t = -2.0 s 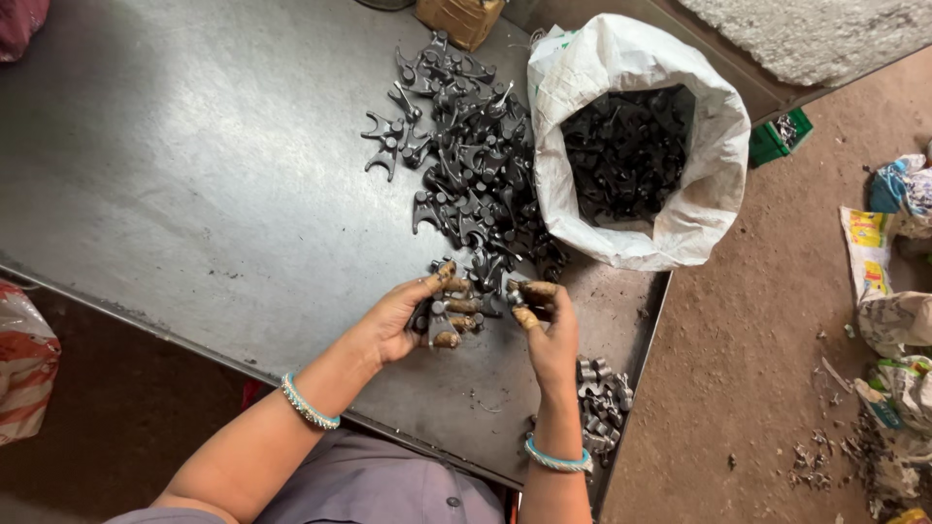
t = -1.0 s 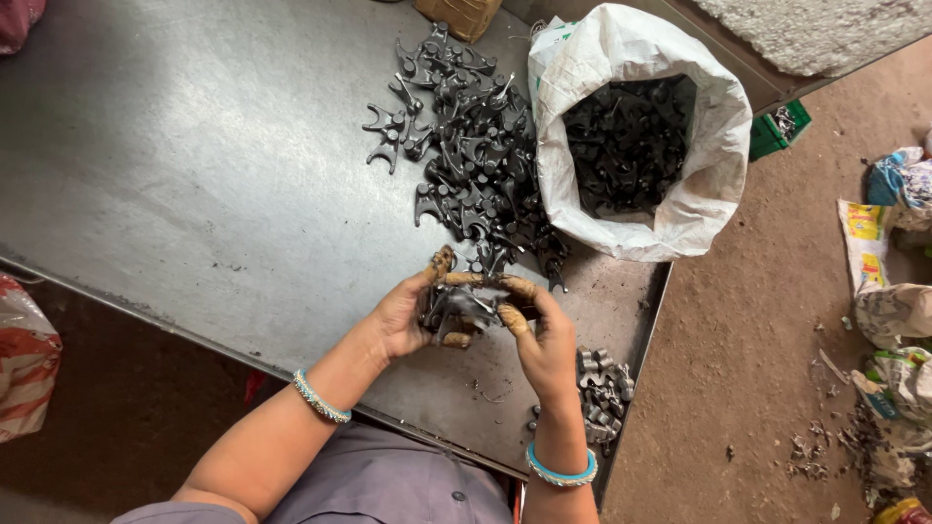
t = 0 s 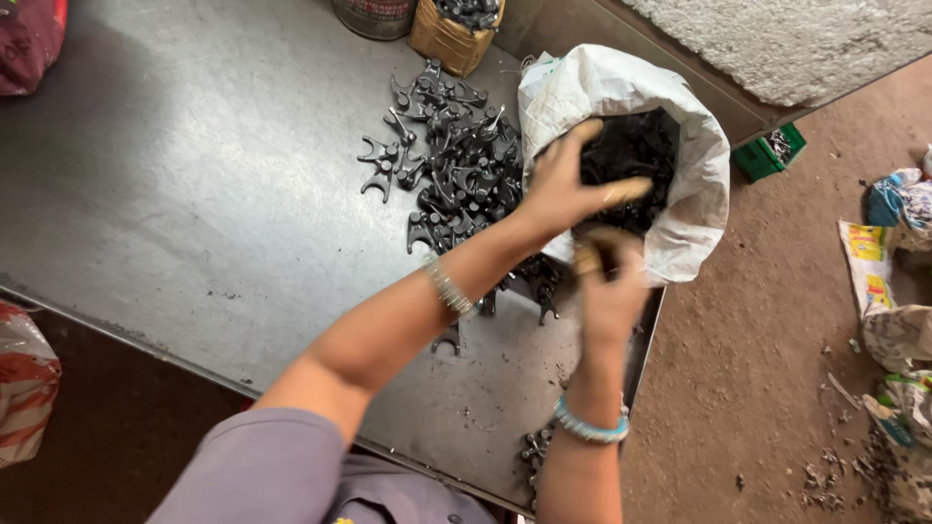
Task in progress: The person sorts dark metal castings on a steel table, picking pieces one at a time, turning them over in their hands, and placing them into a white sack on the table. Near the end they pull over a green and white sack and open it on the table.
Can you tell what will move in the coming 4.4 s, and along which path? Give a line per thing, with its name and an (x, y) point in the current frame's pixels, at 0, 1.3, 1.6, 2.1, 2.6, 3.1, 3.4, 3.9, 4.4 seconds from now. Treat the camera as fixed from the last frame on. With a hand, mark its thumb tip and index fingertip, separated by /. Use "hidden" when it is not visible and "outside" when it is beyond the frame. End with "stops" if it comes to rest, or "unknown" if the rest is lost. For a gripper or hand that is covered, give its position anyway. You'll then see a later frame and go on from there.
bunch of dark metal fork castings: hidden hidden (457, 325) (450, 317) (458, 327) (454, 341) (422, 306) (427, 314) (453, 348)
dark metal fork casting: hidden (502, 352) (510, 357) (485, 317) hidden hidden hidden hidden hidden
dark metal fork casting: hidden hidden hidden hidden (548, 349) (515, 324) hidden hidden hidden
dark metal fork casting: hidden hidden hidden hidden hidden hidden (487, 318) (514, 353) hidden
left hand: (637, 185)/(600, 129) (479, 297)/(487, 303) (455, 284)/(476, 304) (457, 273)/(475, 277) (481, 301)/(493, 289) (468, 288)/(496, 312) (429, 256)/(450, 274) (435, 268)/(455, 287) (465, 304)/(490, 315)
right hand: (571, 246)/(587, 234) (518, 335)/(525, 315) (510, 364)/(523, 343) (493, 318)/(495, 296) (569, 353)/(561, 353) (509, 323)/(512, 315) (466, 324)/(500, 312) (529, 361)/(534, 334) (493, 314)/(506, 303)

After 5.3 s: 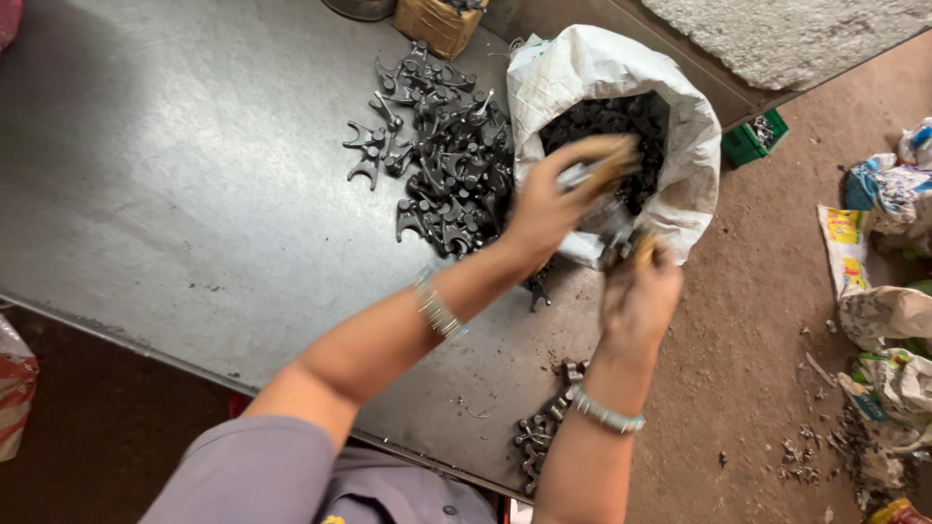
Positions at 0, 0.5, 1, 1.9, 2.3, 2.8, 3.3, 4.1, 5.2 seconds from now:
dark metal fork casting: (366, 167) (357, 145) hidden hidden hidden hidden hidden hidden hidden
dark metal fork casting: (363, 138) (356, 119) hidden hidden hidden hidden hidden hidden hidden
dark metal fork casting: hidden hidden (480, 324) (487, 348) (493, 351) (522, 386) (575, 494) hidden hidden
left hand: (624, 167)/(633, 136) (440, 176)/(413, 108) (406, 274)/(411, 195) (473, 339)/(465, 331) (478, 352)/(471, 332) (500, 355)/(489, 346) (439, 264)/(429, 232) (466, 279)/(461, 269) (443, 282)/(460, 305)
right hand: (643, 241)/(633, 236) (468, 254)/(476, 223) (466, 330)/(477, 310) (500, 356)/(512, 339) (500, 369)/(520, 349) (542, 383)/(541, 376) (578, 472)/(586, 470) (516, 465)/(517, 471) (464, 331)/(481, 303)

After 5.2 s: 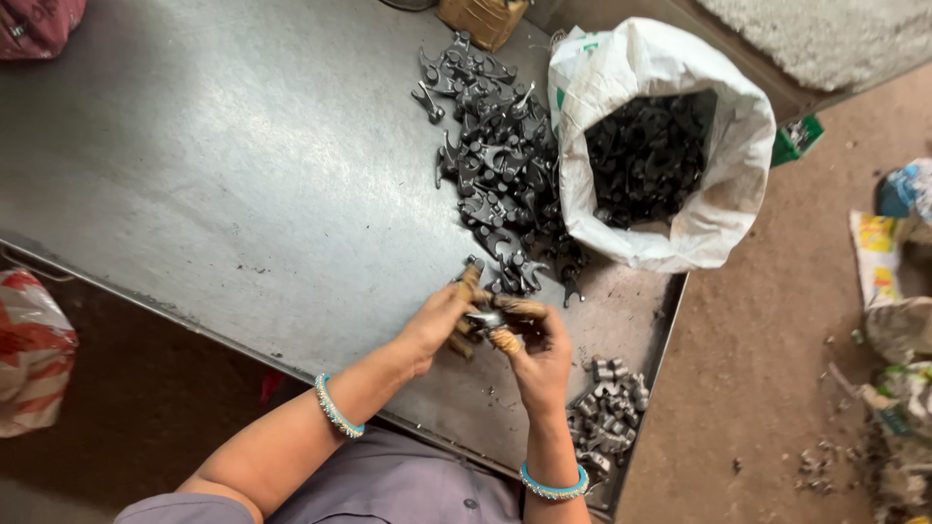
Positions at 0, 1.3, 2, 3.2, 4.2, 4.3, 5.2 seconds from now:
bunch of dark metal fork castings: hidden hidden hidden (474, 338) (463, 320) (454, 314) (447, 305)
dark metal fork casting: (491, 319) (723, 415) hidden hidden hidden hidden hidden
dark metal fork casting: hidden hidden (539, 356) (537, 329) hidden hidden hidden
left hand: (477, 274)/(495, 299) (440, 259)/(450, 255) (502, 306)/(484, 259) (486, 299)/(507, 307) (467, 270)/(489, 287) (458, 266)/(476, 276) (440, 258)/(467, 271)
right hand: (497, 327)/(515, 298) (708, 401)/(739, 399) (522, 360)/(541, 342) (562, 346)/(565, 330) (503, 325)/(516, 289) (498, 339)/(513, 302) (486, 309)/(499, 280)

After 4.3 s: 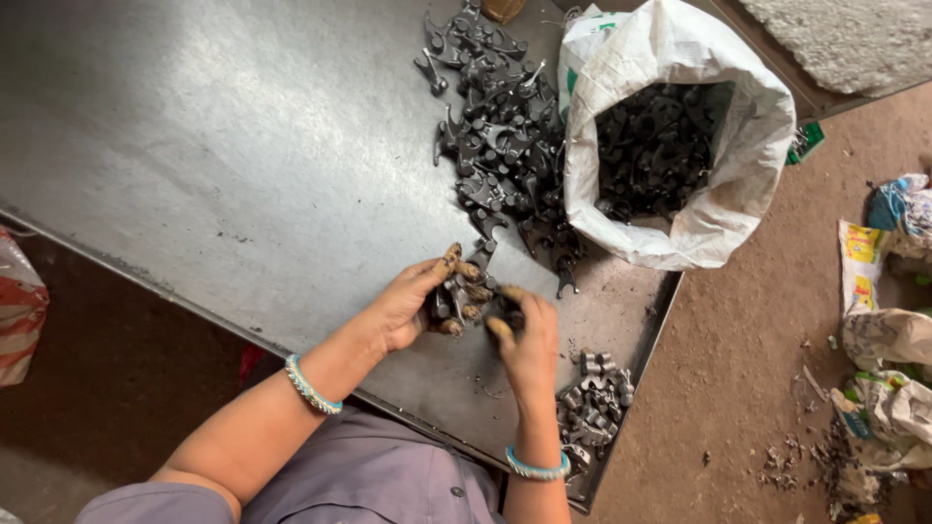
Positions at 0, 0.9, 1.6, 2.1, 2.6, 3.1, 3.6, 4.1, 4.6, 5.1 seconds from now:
bunch of dark metal fork castings: (449, 300) (442, 291) (652, 162) hidden hidden hidden hidden hidden hidden hidden
heap of dark metal fork castings: (505, 138) (505, 138) (505, 138) (504, 130) (496, 132) (495, 230) (519, 240) stops
dark metal fork casting: hidden hidden hidden hidden hidden hidden (509, 383) (519, 337) (528, 357) hidden
left hand: (455, 252)/(473, 264) (438, 243)/(464, 257) (674, 182)/(663, 113) (550, 64)/(548, 36) (508, 84)/(499, 58) (490, 202)/(484, 181) (462, 346)/(462, 271) (476, 300)/(510, 246) (493, 333)/(494, 313) (461, 283)/(483, 312)
right hand: (490, 327)/(507, 291) (480, 296)/(495, 268) (684, 214)/(727, 209) (459, 275)/(473, 221) (464, 271)/(472, 236) (519, 362)/(499, 340) (481, 382)/(530, 365) (506, 348)/(532, 335) (543, 364)/(551, 347) (499, 331)/(526, 319)

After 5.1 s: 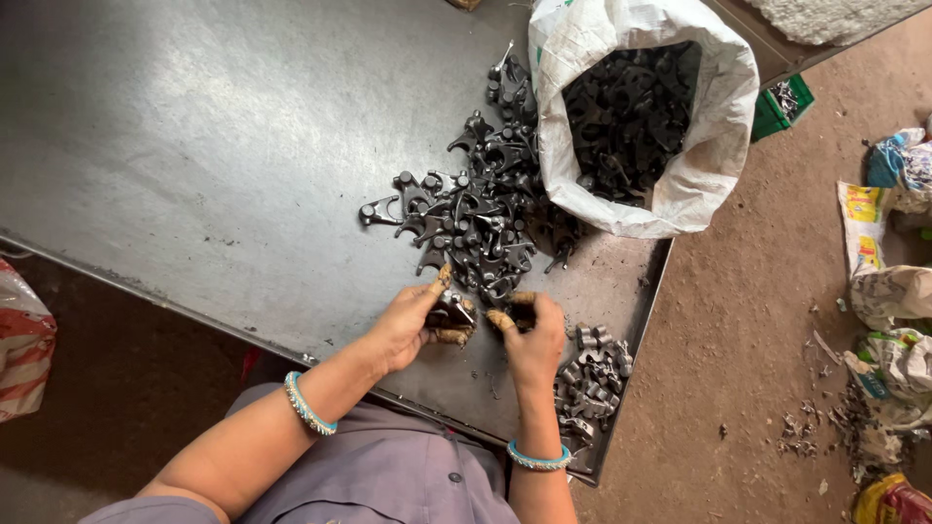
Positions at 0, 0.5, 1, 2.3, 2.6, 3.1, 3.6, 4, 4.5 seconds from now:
bunch of dark metal fork castings: (449, 313) (452, 334) (440, 322) (445, 329) (427, 306) (651, 108) hidden hidden hidden
dark metal fork casting: (382, 211) (382, 211) (382, 211) (382, 211) (382, 211) (382, 211) (389, 214) (437, 278) hidden
dark metal fork casting: hidden hidden hidden hidden hidden hidden (484, 301) (540, 328) hidden
left hand: (449, 267)/(474, 294) (471, 281)/(501, 305) (457, 271)/(481, 298) (452, 273)/(484, 294) (429, 260)/(454, 273) (675, 95)/(650, 72) (396, 257)/(408, 188) (454, 306)/(437, 266) (467, 276)/(487, 301)
right hand: (493, 314)/(519, 300) (552, 324)/(543, 313) (521, 340)/(535, 322) (497, 318)/(514, 284) (493, 325)/(513, 305) (638, 208)/(676, 193) (470, 306)/(488, 297) (562, 333)/(552, 328) (516, 321)/(529, 296)

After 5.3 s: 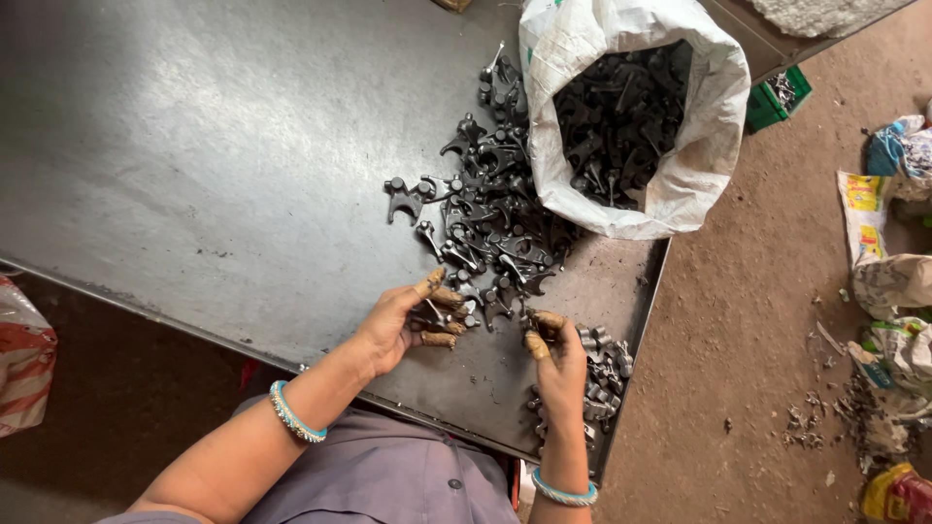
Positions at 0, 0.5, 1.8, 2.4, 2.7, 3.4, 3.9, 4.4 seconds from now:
bunch of dark metal fork castings: (430, 311) (411, 297) (449, 337) (431, 318) (429, 315) (495, 262) hidden hidden
dark metal fork casting: (497, 304) (507, 323) hidden hidden hidden hidden hidden hidden
dark metal fork casting: hidden hidden (512, 325) (512, 326) (504, 348) (517, 320) hidden hidden
left hand: (434, 272)/(458, 294) (406, 246)/(442, 268) (465, 291)/(487, 306) (446, 271)/(471, 294) (443, 272)/(466, 290) (510, 213)/(518, 237) (550, 212)/(537, 183) (477, 304)/(476, 292)
right hand: (528, 330)/(533, 311) (493, 337)/(502, 314) (547, 331)/(533, 325) (508, 339)/(527, 316) (510, 355)/(503, 330) (508, 334)/(515, 307) (531, 295)/(532, 256) (532, 339)/(542, 318)

